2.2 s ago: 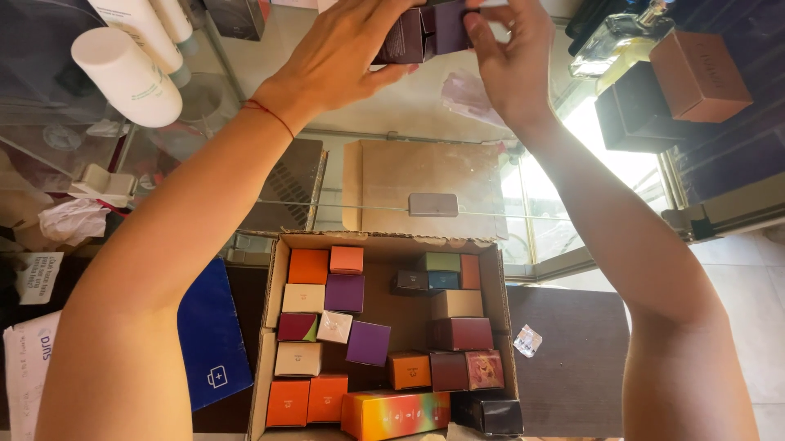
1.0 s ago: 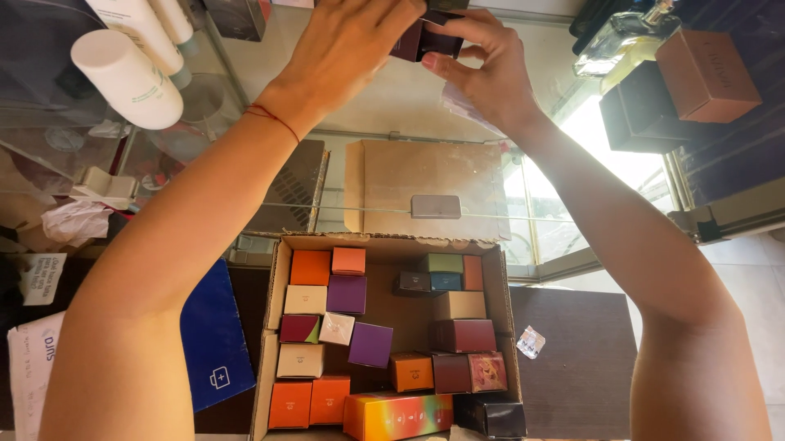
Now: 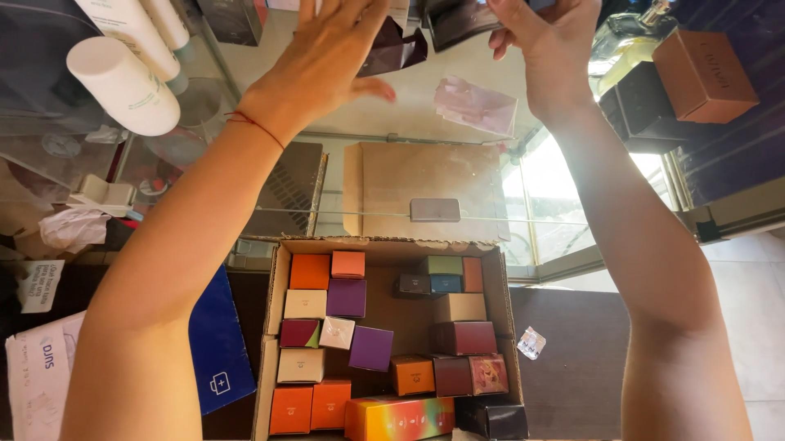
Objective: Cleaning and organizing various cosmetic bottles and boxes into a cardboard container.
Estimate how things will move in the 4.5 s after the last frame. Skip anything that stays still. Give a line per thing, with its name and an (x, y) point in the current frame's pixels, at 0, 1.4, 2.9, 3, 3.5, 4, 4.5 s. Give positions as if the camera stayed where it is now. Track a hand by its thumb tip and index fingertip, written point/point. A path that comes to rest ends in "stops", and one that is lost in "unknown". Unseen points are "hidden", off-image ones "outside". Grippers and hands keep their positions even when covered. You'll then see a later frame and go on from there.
dark purple perfume carton: (383, 49) (319, 27) stops
glass perfume bottle with black cap: (466, 21) (406, 67) (396, 20) (396, 22) (393, 38) (395, 45) (414, 29)
white cleaning wipe: (475, 105) (414, 19) (412, 67) (411, 68) (417, 59) stops
left hand: (396, 98)/outside (417, 25)/(443, 18) (380, 8)/outside (379, 5)/(399, 5) (393, 12)/(404, 18) (397, 10)/(414, 23) outside/(433, 21)
right hand: outside (428, 55)/(406, 25) (393, 89)/(368, 76) (393, 89)/(368, 77) (416, 69)/(383, 58) (407, 73)/(384, 57) (404, 81)/(378, 64)

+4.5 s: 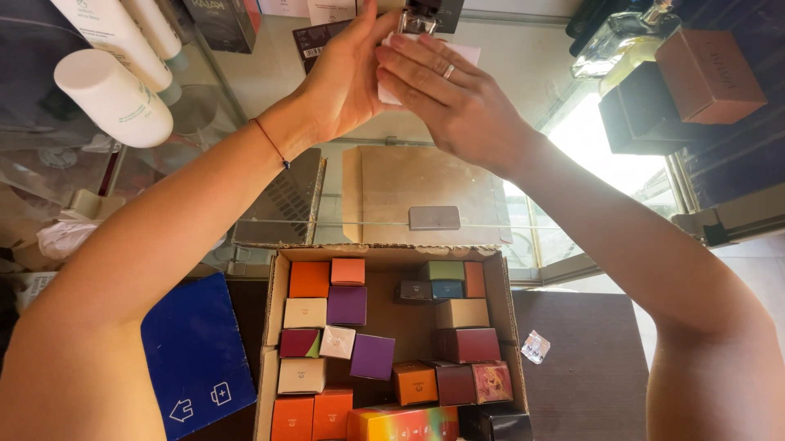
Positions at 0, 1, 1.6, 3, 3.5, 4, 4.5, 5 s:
glass perfume bottle with black cap: (413, 34) (395, 36) (413, 38) (415, 75) (418, 57) (401, 49) (403, 41) (391, 28)
white cleaning wipe: (417, 71) (431, 66) (415, 79) (464, 45) (464, 47) (425, 43) (454, 24) (448, 37)
left hand: outside/(432, 26) (386, 4)/(407, 37) outside/(429, 29) (434, 61)/(412, 48) (438, 81)/(419, 28) (423, 73)/(409, 16) (422, 58)/(418, 6) (414, 38)/outside
right hand: (404, 88)/(378, 71) (388, 104)/(373, 94) (401, 94)/(375, 77) (470, 48)/(458, 17) (466, 50)/(450, 25) (457, 42)/(405, 32) (495, 47)/outside (478, 55)/(438, 35)

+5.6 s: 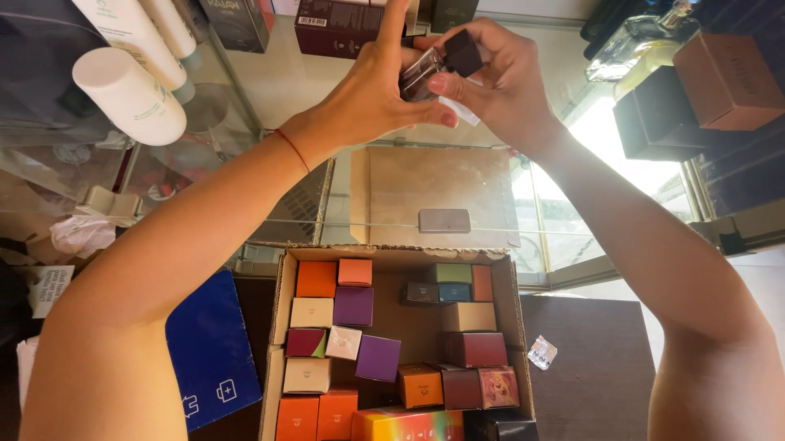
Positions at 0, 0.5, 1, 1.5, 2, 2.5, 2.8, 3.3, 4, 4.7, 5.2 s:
dark purple perfume carton: (340, 29) (367, 36) (387, 41) (402, 59) (402, 49) (414, 53) (418, 50) (417, 48) (411, 36) (395, 42) (418, 48)
glass perfume bottle with black cap: (433, 69) (473, 23) (469, 21) (470, 22) (467, 29) (462, 34) hidden hidden hidden hidden hidden
white cleaning wipe: (461, 108) (457, 95) (457, 95) (457, 95) (457, 95) (457, 95) (457, 95) (457, 95) (457, 95) (457, 95) (472, 24)
right hand: (430, 81)/(436, 48) outside (487, 7)/outside (489, 6)/outside (478, 12)/outside (452, 36)/(458, 21) (465, 27)/(463, 11) (449, 39)/(450, 32) (437, 56)/(434, 16) (420, 109)/(428, 79) (479, 26)/outside

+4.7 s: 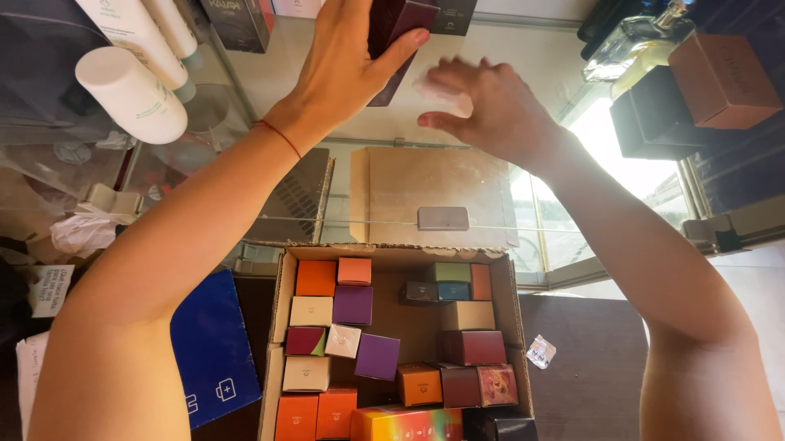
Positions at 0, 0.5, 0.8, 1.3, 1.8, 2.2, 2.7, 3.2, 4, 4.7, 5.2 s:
dark purple perfume carton: (395, 43) (417, 49) (414, 48) (393, 68) (384, 37) (385, 43) (406, 75) (389, 73) (372, 39) (359, 35) (297, 28)
white cleaning wipe: (442, 91) (469, 25) (457, 34) (417, 48) (398, 104) (398, 94) (437, 29) (417, 58) (393, 83) (418, 81) (435, 72)
left hand: (425, 30)/outside (444, 69)/(436, 7) (441, 66)/outside (390, 9)/outside outside outside/(411, 17) (416, 27)/(436, 29) outside/(422, 30) outside outside/(370, 16) (329, 5)/(319, 24)
right hand: (420, 110)/(428, 80) (478, 27)/outside (478, 51)/(443, 15) (445, 59)/(409, 37) (387, 126)/(360, 115) (390, 107)/(368, 92) (479, 32)/outside (419, 66)/(393, 60) (395, 99)/(379, 77) (387, 111)/(368, 110) (401, 88)/(392, 89)

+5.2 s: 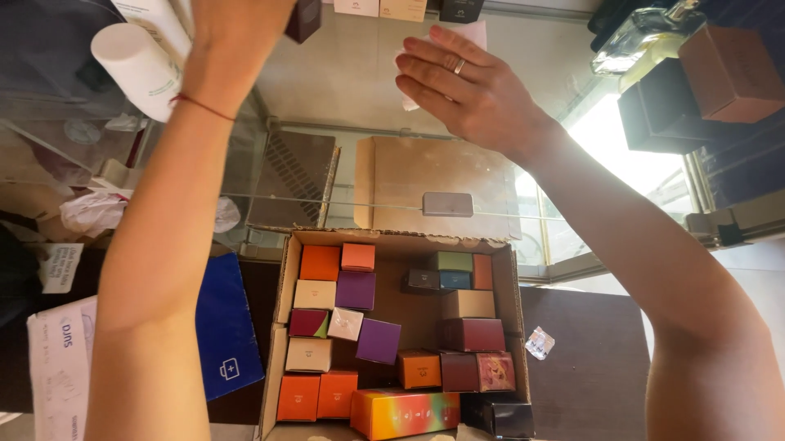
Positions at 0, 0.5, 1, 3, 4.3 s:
white cleaning wipe: (442, 64) (443, 92) stops
right hand: (407, 80)/(398, 82) (372, 92)/(378, 39) (309, 29)/(323, 22) (416, 146)/(416, 130) (504, 345)/(474, 281)

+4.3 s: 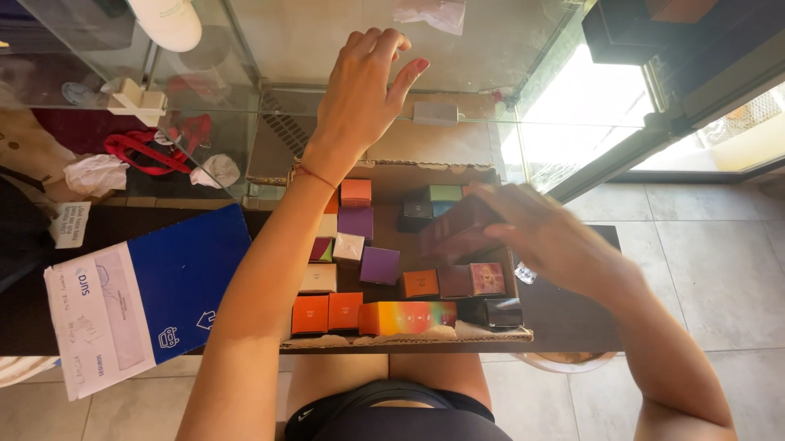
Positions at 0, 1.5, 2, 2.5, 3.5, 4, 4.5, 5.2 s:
maroon cosmetic carton: (460, 229) outside outside outside outside outside outside outside
right hand: (495, 228)/(466, 184) outside outside outside outside/(456, 1) outside outside (403, 51)/(406, 12)

